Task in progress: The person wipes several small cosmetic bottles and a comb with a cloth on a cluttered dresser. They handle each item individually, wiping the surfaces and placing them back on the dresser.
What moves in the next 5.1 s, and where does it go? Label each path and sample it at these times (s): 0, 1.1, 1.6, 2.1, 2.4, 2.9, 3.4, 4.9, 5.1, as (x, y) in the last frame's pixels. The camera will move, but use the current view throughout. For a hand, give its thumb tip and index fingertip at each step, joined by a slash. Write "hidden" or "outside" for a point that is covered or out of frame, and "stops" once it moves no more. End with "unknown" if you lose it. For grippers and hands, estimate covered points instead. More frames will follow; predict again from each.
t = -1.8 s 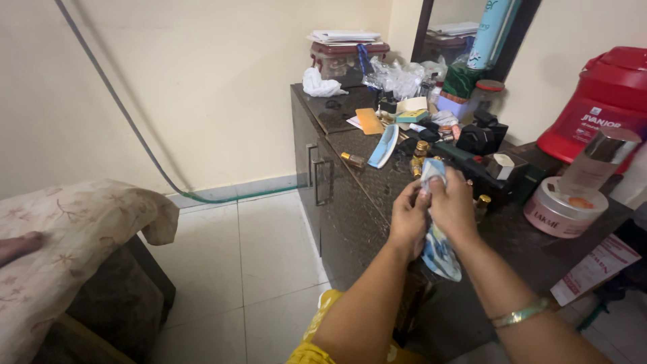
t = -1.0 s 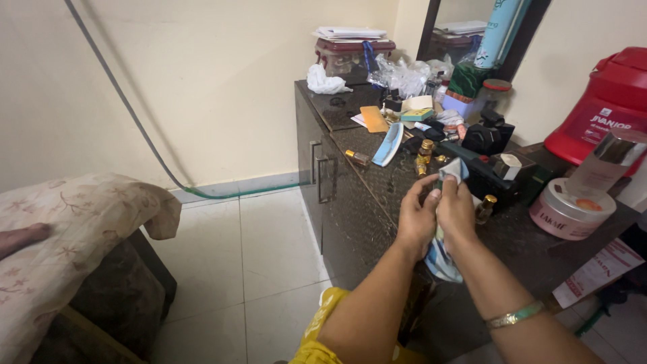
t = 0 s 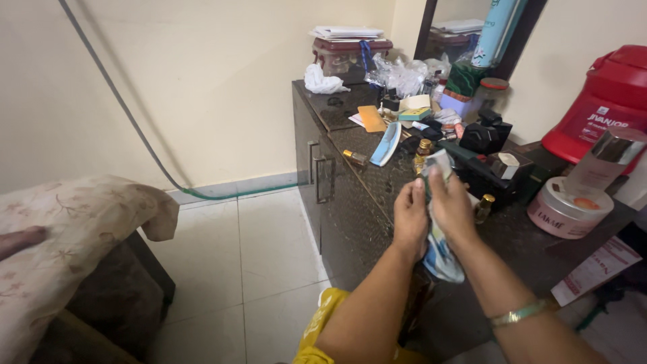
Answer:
blue and white patterned cloth: (439, 243) (451, 224) (440, 230) (441, 224) (450, 221) (465, 163) (459, 167) (446, 215) (416, 149)
tall dark green bottle: (468, 162) (468, 162) (468, 162) (468, 162) (468, 162) hidden hidden (429, 193) (429, 196)
left hand: (418, 181)/(431, 185) (438, 190)/(440, 174) (420, 186)/(416, 174) (408, 182)/(406, 177) (406, 179)/(411, 176) (410, 178)/(411, 176) (415, 179)/(417, 177) (413, 182)/(432, 186) (408, 182)/(423, 180)
right hand: (435, 170)/(427, 179) (444, 194)/(456, 176) (419, 180)/(432, 159) (415, 183)/(426, 167) (434, 186)/(436, 175) (458, 146)/(453, 130) (447, 156)/(455, 138) (420, 147)/(431, 142) (403, 164)/(396, 157)

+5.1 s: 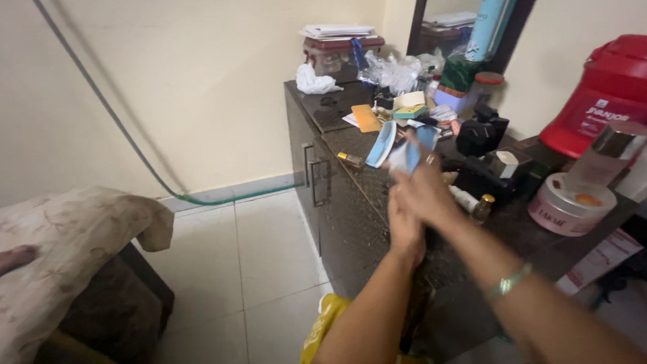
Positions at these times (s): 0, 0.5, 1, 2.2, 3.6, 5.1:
blue and white patterned cloth: (412, 152) (423, 150) (429, 169) (453, 184) (446, 216) (462, 155)
tall dark green bottle: (428, 199) (428, 206) hidden (439, 189) (428, 189) (436, 191)
left hand: (405, 185)/(421, 182) (412, 182)/(427, 186) (434, 193)/(422, 183) (420, 183)/(435, 191) (412, 181)/(421, 194) (423, 180)/(425, 197)
right hand: (400, 168)/(392, 160) (414, 157)/(433, 122) (419, 175)/(432, 156) (427, 139)/(426, 123) (431, 126)/(433, 114) (463, 149)/(475, 144)

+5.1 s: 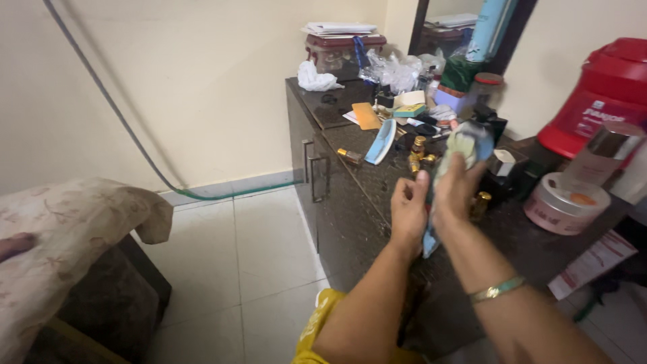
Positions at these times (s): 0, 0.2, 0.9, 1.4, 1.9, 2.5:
blue and white patterned cloth: (463, 152) (437, 134) (440, 168) (445, 181) (445, 181) (442, 165)
tall dark green bottle: (436, 187) (434, 178) (416, 160) stops
left hand: (423, 175)/(425, 192) (427, 175)/(424, 193) (414, 173)/(416, 167) (427, 173)/(417, 161) stops
right hand: (464, 145)/(477, 140) (443, 121)/(437, 120) (437, 163)/(425, 164) (442, 173)/(422, 179) (436, 170)/(421, 177) (438, 162)/(436, 161)

